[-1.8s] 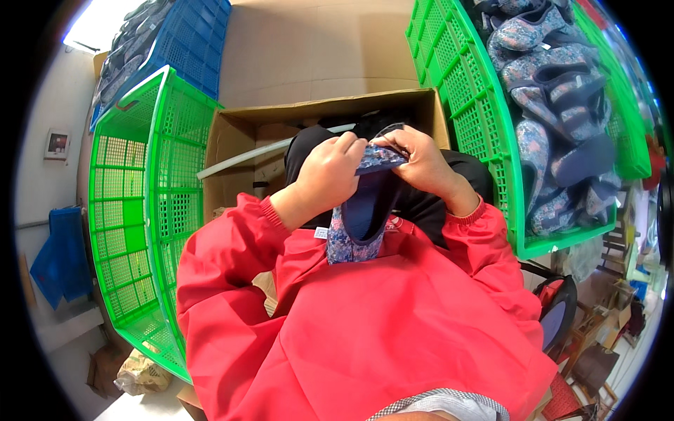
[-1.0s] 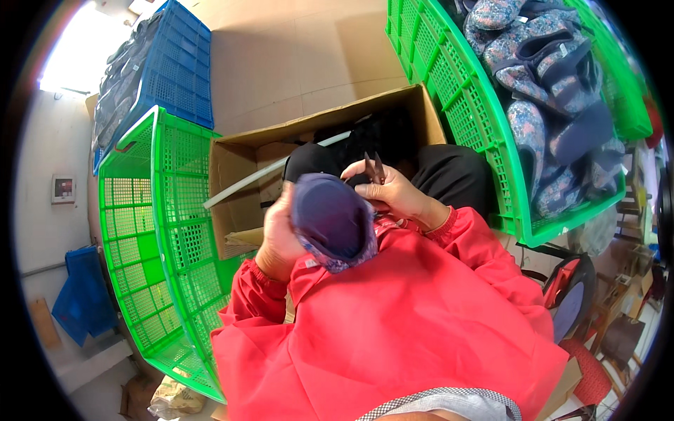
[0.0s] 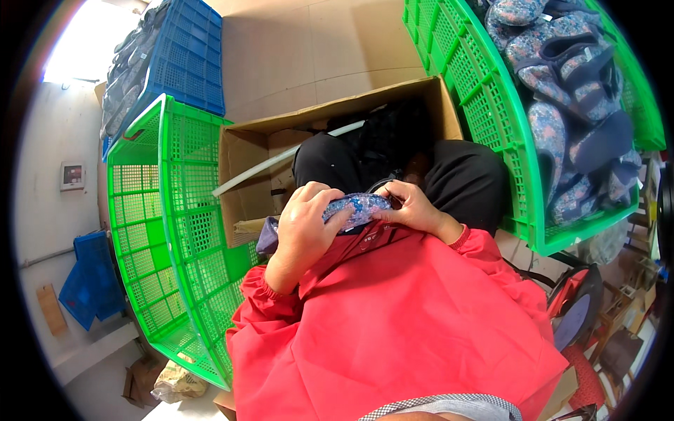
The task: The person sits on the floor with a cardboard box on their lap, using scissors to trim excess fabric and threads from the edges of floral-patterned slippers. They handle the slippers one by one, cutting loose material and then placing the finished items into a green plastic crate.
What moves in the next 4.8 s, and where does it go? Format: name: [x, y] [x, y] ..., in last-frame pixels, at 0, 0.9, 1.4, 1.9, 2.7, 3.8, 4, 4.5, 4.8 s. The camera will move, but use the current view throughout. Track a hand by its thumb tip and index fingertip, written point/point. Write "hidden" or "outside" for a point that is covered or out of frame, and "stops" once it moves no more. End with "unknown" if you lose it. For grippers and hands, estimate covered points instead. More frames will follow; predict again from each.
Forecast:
floral slipper with navy lining: [332, 216] [341, 222] [345, 223] [347, 209] [348, 217] [362, 214] [366, 212] [350, 202] [352, 161]
small thread scissors: [388, 194] [370, 199] [371, 198] [397, 178] [387, 191] [379, 202] [393, 178] [421, 164] [441, 144]
left hand: [345, 214]/[340, 197] [358, 184]/[355, 182] [359, 181]/[355, 178] [350, 175]/[351, 148] [345, 218]/[336, 194] [354, 220]/[348, 205] [357, 222]/[351, 208] [362, 222]/[368, 195] [390, 209]/[403, 193]
right hand: [374, 216]/[375, 204] [373, 202]/[371, 203] [374, 200]/[370, 199] [390, 189]/[373, 182] [392, 183]/[385, 179] [375, 186]/[377, 190] [379, 182]/[387, 171] [416, 154]/[403, 162] [422, 147]/[412, 144]

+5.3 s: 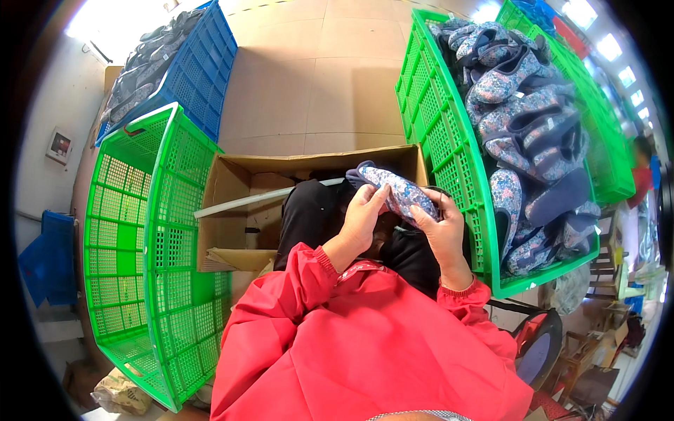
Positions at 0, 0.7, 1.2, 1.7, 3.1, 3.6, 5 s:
floral slipper with navy lining: [394, 192] [340, 234] [337, 232] [324, 214] [306, 218] stops
small thread scissors: [438, 202] [352, 243] [343, 229] [344, 188] [334, 210] [343, 206] [320, 217]
left hand: [383, 187]/[388, 188] [324, 228]/[321, 231] [317, 227]/[312, 229] [301, 216]/[299, 212] [280, 228]/[276, 226] [311, 240]/[303, 218] [281, 197]/[280, 198]
right hand: [411, 209]/[419, 193] [341, 258]/[341, 244] [326, 236]/[330, 233] [324, 198]/[317, 197] [321, 214]/[319, 210] [331, 215]/[330, 208] [328, 228]/[320, 215]

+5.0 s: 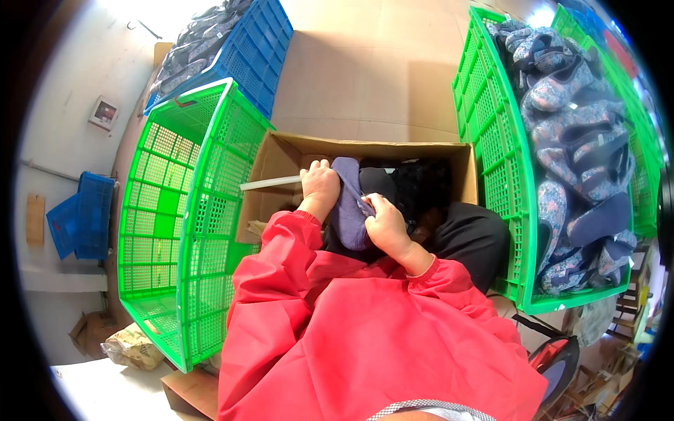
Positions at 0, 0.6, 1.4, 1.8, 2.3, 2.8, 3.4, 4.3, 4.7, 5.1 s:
floral slipper with navy lining: [351, 205] [349, 210] [352, 212] [345, 219] [352, 217] [347, 205] [360, 203] [384, 209] [355, 213] [140, 152]
small thread scissors: [368, 202] [369, 210] [374, 211] [402, 215] [402, 222] [422, 211] [433, 212] [436, 241] [433, 229] [429, 226]
left hand: [332, 179]/[330, 179] [329, 196]/[326, 194] [326, 199]/[328, 196] [295, 184]/[300, 169] [320, 184]/[326, 149] [296, 169]/[292, 160] [306, 171]/[302, 173] [332, 202]/[339, 196] [305, 205]/[315, 207] [164, 178]/[169, 172]
right hand: [374, 214]/[368, 200] [375, 227]/[367, 212] [378, 227]/[369, 213] [391, 232]/[381, 219] [396, 241]/[385, 224] [419, 213]/[406, 209] [422, 205]/[417, 212] [448, 207]/[439, 214] [434, 211]/[423, 215] [427, 216]/[421, 216]

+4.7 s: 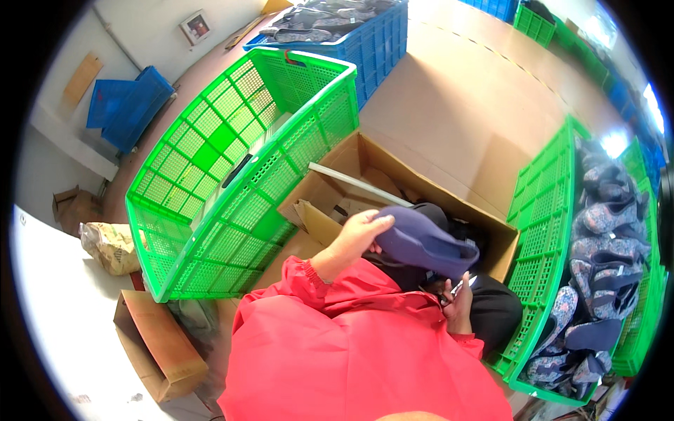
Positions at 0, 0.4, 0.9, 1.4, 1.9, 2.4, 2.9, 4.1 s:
floral slipper with navy lining: [423, 242] [261, 75] hidden hidden hidden hidden hidden hidden
floral slipper with navy lining: hidden hidden hidden [617, 278] [617, 278] [622, 277] [593, 279] [600, 290]
small thread scissors: [459, 286] [455, 282] [454, 284] [433, 285] [443, 275] [437, 277] [439, 272] [455, 279]
left hand: [386, 213]/[390, 219] [271, 113]/[277, 111] [438, 220]/[443, 219] [515, 302]/[540, 282] [577, 285]/[602, 291] [597, 289]/[616, 268] [578, 298]/[593, 303] [579, 304]/[590, 294]
right hand: [467, 272]/[457, 270] [458, 273]/[452, 271] [454, 274]/[449, 274] [442, 273]/[439, 268] [437, 274]/[435, 268] [434, 271]/[432, 265] [435, 272]/[433, 266] [449, 276]/[446, 270]

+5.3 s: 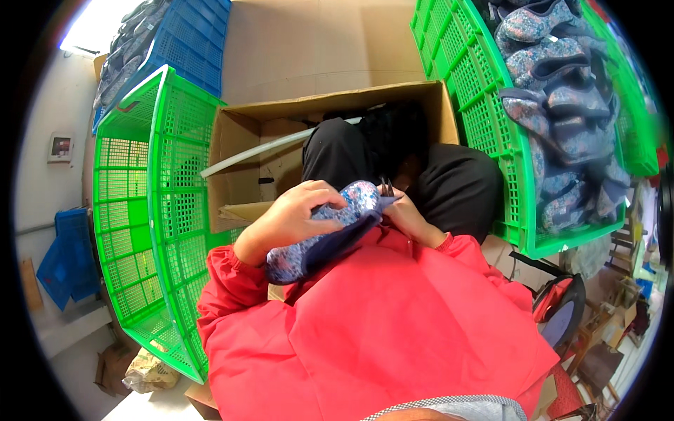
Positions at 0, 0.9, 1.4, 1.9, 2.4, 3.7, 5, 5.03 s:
floral slipper with navy lining: [326, 234] [352, 206] [362, 255] [370, 238] [377, 240] [386, 239] [404, 227] [406, 227]
small thread scissors: [386, 189] [410, 162] [405, 188] [410, 186] [406, 194] [418, 192] [450, 188] [452, 188]
navy fabric strip: [385, 203] [377, 213] [370, 244] [377, 201] [379, 184] [411, 163] [395, 142] [394, 140]
left hand: [335, 224]/[342, 206] [364, 231]/[359, 224] [356, 218]/[370, 181] [373, 189]/[378, 184] [383, 171]/[386, 168] [405, 169]/[409, 173] [391, 153]/[398, 158] [391, 151]/[399, 156]
right hand: [373, 204]/[370, 198] [405, 167]/[396, 159] [404, 213]/[391, 186] [390, 216]/[384, 182] [423, 196]/[403, 184] [426, 199]/[418, 197] [447, 205]/[423, 185] [448, 206]/[425, 184]

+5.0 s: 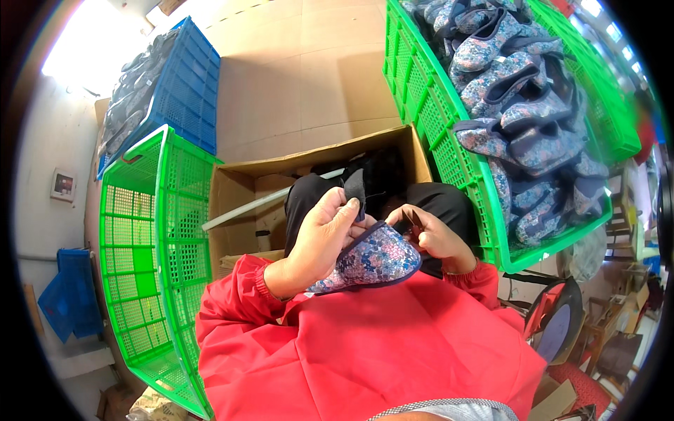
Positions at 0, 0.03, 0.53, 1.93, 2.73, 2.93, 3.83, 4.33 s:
floral slipper with navy lining: [369, 261] [370, 261] [371, 262] [327, 238] [345, 231] [338, 212] [349, 248] [341, 269]
small thread scissors: [412, 223] [414, 223] [426, 220] [365, 218] [385, 200] [390, 195] [394, 226] [386, 239]
navy fabric strip: [355, 192] [354, 190] [370, 181] hidden hidden hidden hidden hidden
left hand: [353, 201]/[360, 205] [353, 200]/[360, 203] [351, 213]/[358, 189] [336, 259]/[334, 258] [332, 248]/[319, 221] [308, 241]/[310, 213] [349, 231]/[348, 225] [362, 243]/[362, 244]
right hand: [410, 239]/[388, 224] [412, 239]/[390, 223] [421, 239]/[403, 218] [351, 222]/[345, 218] [372, 210]/[353, 194] [383, 203]/[370, 184] [375, 241]/[372, 227] [395, 228]/[385, 232]

